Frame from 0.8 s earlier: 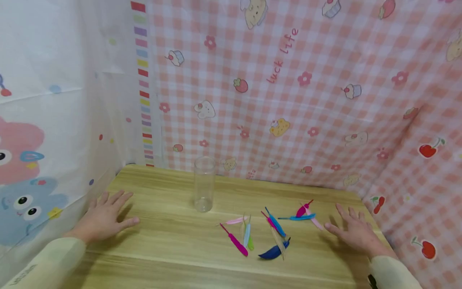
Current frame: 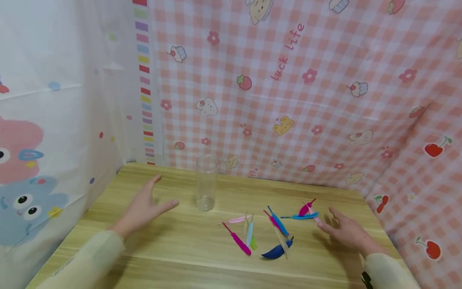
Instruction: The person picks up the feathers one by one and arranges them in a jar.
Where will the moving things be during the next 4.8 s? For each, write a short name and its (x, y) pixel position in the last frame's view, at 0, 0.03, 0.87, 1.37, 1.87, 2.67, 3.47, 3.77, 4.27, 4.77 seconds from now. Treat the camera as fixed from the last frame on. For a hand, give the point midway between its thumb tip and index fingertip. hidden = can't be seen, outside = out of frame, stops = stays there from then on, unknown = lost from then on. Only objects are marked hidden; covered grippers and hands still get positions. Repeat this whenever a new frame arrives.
bright blue feather: (303, 217) (303, 217) (303, 217) (303, 217) (303, 217) (296, 217) (298, 215) (291, 195) (239, 151) (224, 157)
left hand: (171, 186) (173, 185) (207, 166) (213, 167) stops
right hand: (319, 210) (319, 211) (310, 211) (313, 211) (316, 191) (305, 212) (306, 206) (302, 189) (259, 144) (236, 145)

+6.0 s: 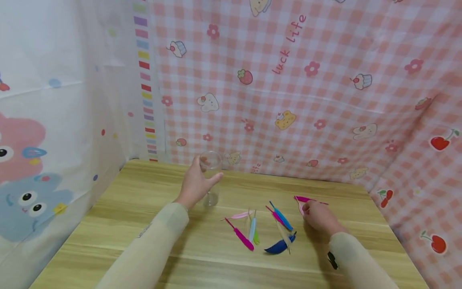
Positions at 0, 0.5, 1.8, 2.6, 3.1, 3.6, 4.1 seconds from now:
light pink feather: (302, 208) (300, 203) (282, 190) (225, 150) (221, 153) (211, 191) (211, 191)
right hand: (300, 210) (294, 209) (281, 191) (233, 134) (223, 138) (275, 168) (297, 199)

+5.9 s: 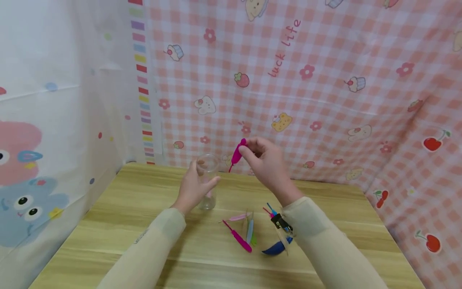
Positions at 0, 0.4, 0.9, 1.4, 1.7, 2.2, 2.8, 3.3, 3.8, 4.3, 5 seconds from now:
magenta feather: (238, 153) (225, 152) (220, 158) (217, 161) (216, 161) (216, 160) (220, 149) (206, 166) (208, 184) stops
magenta feather: (240, 239) (240, 239) (240, 239) (240, 239) (240, 239) (240, 239) (240, 239) (240, 239) (240, 239) (236, 239) (236, 188)
right hand: (239, 148) (228, 148) (222, 154) (219, 158) (218, 158) (215, 161) (217, 151) (214, 155) (231, 216) (239, 243) (242, 189)

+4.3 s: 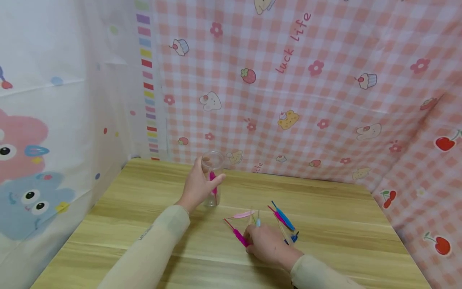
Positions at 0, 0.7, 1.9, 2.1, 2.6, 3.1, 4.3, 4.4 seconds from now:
magenta feather: (240, 237) (241, 187) (231, 151) (229, 157) (228, 158) (229, 157) (229, 157) (229, 151)
right hand: (243, 241) (248, 187) (241, 150) (240, 153) (238, 154) (240, 153) (239, 150) (239, 147)

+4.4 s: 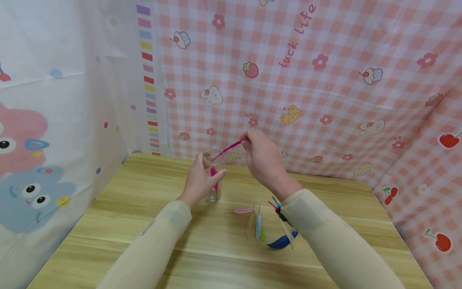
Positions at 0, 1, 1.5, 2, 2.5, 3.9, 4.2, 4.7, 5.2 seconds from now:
magenta feather: (230, 147) (211, 173) (211, 173) (211, 173) (211, 173) hidden hidden hidden hidden
bright blue feather: (279, 207) (279, 207) (279, 206) (273, 200) (266, 194) hidden hidden hidden hidden
magenta feather: (277, 210) (277, 210) (281, 210) (275, 204) (268, 197) (263, 218) (263, 218) (263, 213) (271, 184)
right hand: (241, 142) (267, 194) (281, 215) (278, 204) (273, 192) (225, 152) (244, 176) (260, 211) (267, 188)

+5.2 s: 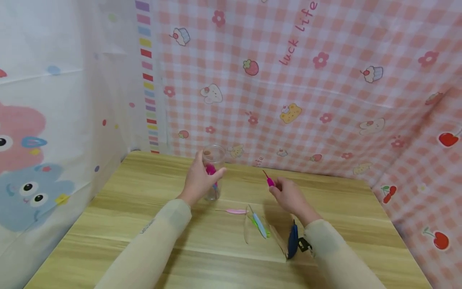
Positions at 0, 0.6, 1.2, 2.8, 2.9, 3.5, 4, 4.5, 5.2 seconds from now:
magenta feather: (271, 182) (240, 145) (224, 144) hidden hidden hidden hidden hidden hidden
navy blue feather: (293, 240) (293, 240) (293, 240) (293, 242) (293, 242) (256, 154) (214, 154) (217, 165) (217, 165)
tan feather: (279, 240) (279, 240) (279, 240) (279, 240) (279, 240) (279, 240) (279, 240) (279, 240) (276, 213)
right hand: (266, 187) (240, 148) (227, 144) (288, 222) (288, 222) (254, 157) (227, 142) (264, 212) (271, 206)

